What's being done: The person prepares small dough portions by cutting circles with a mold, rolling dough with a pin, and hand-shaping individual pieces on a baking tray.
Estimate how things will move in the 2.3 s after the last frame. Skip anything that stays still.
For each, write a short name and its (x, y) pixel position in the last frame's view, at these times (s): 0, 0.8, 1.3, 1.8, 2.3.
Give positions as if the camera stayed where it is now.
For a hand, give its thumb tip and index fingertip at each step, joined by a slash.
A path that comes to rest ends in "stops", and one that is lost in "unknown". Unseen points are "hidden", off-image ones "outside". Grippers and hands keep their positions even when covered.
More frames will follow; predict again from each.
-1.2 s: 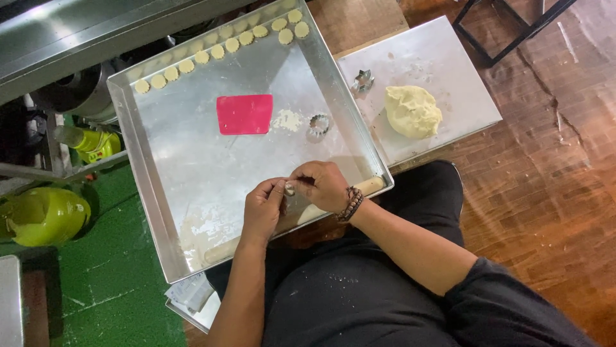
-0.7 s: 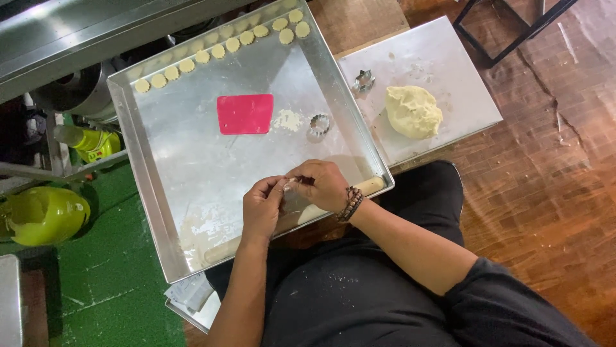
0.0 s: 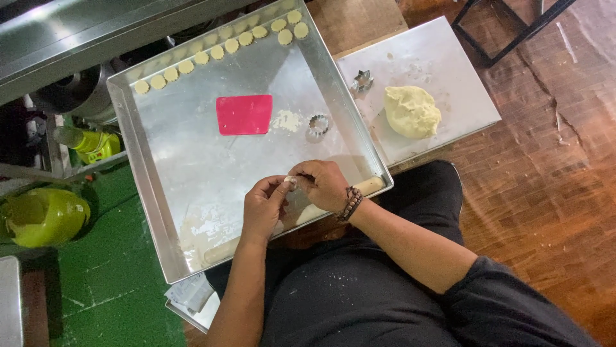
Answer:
right hand: (292, 177)/(289, 175) (284, 190)/(287, 179) (286, 185)/(286, 179) (289, 188)/(295, 184) (296, 185)/(282, 168)

